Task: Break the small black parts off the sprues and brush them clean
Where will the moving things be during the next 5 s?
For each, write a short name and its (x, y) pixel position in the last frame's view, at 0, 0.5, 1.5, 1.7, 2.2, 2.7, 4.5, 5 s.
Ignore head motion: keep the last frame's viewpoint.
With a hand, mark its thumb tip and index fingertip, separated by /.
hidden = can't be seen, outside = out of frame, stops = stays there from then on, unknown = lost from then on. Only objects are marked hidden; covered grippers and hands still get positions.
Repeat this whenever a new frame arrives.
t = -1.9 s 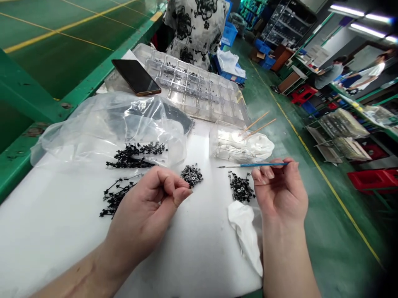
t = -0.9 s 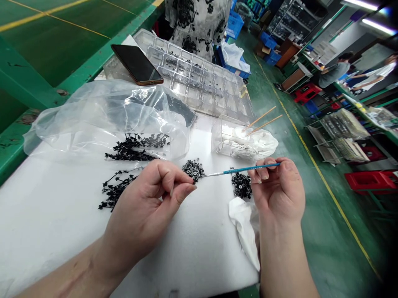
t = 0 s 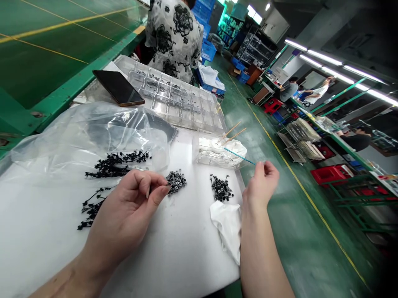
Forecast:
small black plastic stem part: (169, 185) (169, 185) (183, 197) (183, 198) (182, 198) (181, 197) hidden hidden
left hand: (163, 185)/(141, 200) (165, 184)/(146, 197) (174, 199)/(167, 212) (173, 200)/(167, 212) (173, 201)/(167, 215) (174, 198)/(168, 206) (181, 200)/(175, 195) (180, 196)/(183, 192)
right hand: (259, 160)/(262, 162) (185, 189)/(183, 189) (185, 199)/(183, 196) (184, 198)/(183, 196) (183, 200)/(182, 197) (186, 197)/(188, 200) unknown

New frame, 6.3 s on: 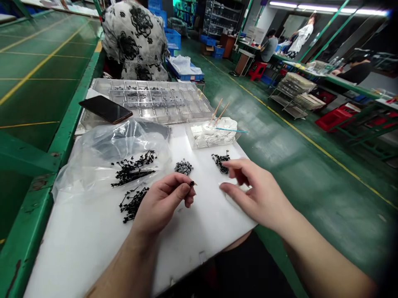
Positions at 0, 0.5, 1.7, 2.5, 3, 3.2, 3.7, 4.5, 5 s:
thin blue-handled brush: (228, 129) (228, 129) (214, 148) (212, 150) (213, 150) (213, 150) (223, 130) (230, 130) (230, 130)
small black plastic stem part: (193, 183) (191, 174) (180, 168) (180, 167) (181, 167) (181, 167) (182, 170) (170, 161) (183, 166)
left hand: (192, 183)/(193, 186) (194, 171)/(191, 184) (179, 170)/(182, 174) (180, 170)/(183, 174) (180, 170)/(183, 174) (180, 170)/(183, 174) (181, 169)/(182, 175) (172, 163)/(172, 167) (183, 169)/(185, 171)

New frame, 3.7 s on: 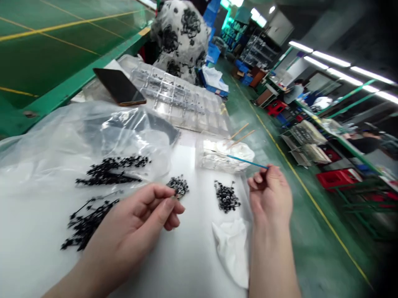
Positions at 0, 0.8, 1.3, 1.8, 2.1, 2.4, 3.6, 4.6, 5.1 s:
small black plastic stem part: (177, 196) (166, 180) (181, 193) (189, 200) (189, 202) (189, 202) (181, 208) hidden hidden
left hand: (176, 197)/(174, 203) (167, 185)/(165, 188) (180, 197)/(180, 199) (186, 205)/(188, 211) (185, 207)/(188, 213) (182, 206)/(189, 211) (182, 202)/(182, 210) (173, 207)/(170, 212) (173, 203)/(169, 209)
right hand: (271, 164)/(268, 168) (194, 193)/(191, 195) (192, 193)/(191, 195) (195, 203)/(197, 197) (190, 206)/(190, 199) (188, 207)/(189, 198) (175, 223)/(184, 222) (274, 171)/(281, 174) (266, 161)/(265, 167)

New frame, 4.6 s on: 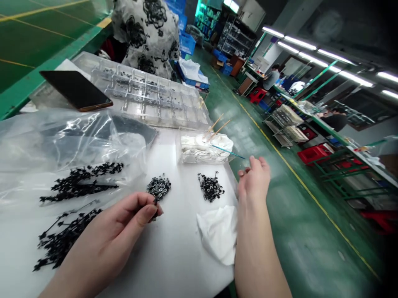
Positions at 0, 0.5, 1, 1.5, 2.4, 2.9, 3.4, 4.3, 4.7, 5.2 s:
thin blue-handled brush: (226, 151) (224, 147) (224, 147) (226, 145) (199, 177) (199, 178) (201, 177) (224, 151) (221, 153) (221, 153)
small black plastic stem part: (156, 203) (157, 203) (157, 201) (153, 200) (152, 198) (154, 200) (154, 200) (146, 192) (142, 189) (143, 193)
left hand: (152, 207)/(153, 212) (152, 203)/(152, 210) (152, 204)/(152, 209) (152, 201)/(152, 208) (144, 201)/(150, 207) (146, 204)/(152, 207) (144, 207)/(152, 208) (142, 197)/(141, 195) stops
right hand: (250, 156)/(257, 158) (242, 148)/(243, 154) (245, 149)/(244, 154) (249, 150)/(247, 152) (229, 162)/(228, 165) (228, 163)/(227, 167) (231, 162)/(229, 164) (247, 149)/(246, 157) (172, 192)/(169, 191) (175, 189)/(168, 188)

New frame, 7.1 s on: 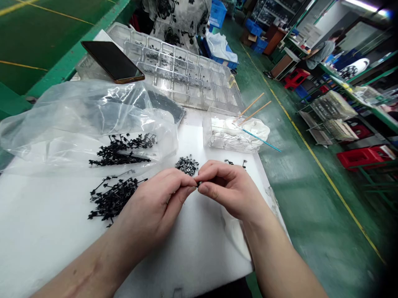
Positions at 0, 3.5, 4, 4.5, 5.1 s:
bunch of black plastic stems: hidden hidden (71, 236) (209, 233) (183, 177)
right hand: (195, 190)/(194, 184) (241, 229)/(235, 230) (249, 247)/(253, 227) (216, 249)/(203, 243) (200, 170)/(200, 169)

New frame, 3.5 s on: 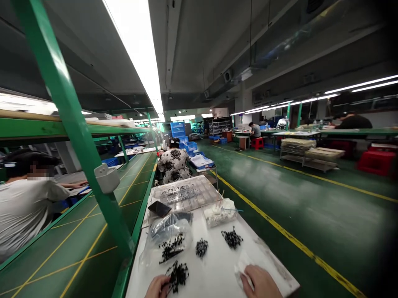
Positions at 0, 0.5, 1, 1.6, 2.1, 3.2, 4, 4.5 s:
small black plastic stem part: hidden hidden hidden (202, 236) (202, 243) (199, 246) (201, 241) (198, 243)
bunch of black plastic stems: hidden (172, 270) (199, 244) (196, 242) hidden (193, 248) (192, 251) (191, 247)
right hand: (242, 272)/(244, 279) (244, 276)/(244, 264) (202, 248)/(201, 251) (202, 237)/(202, 237) (202, 246)/(202, 247) (198, 247)/(198, 245) (202, 236)/(206, 240) (198, 243)/(202, 245)

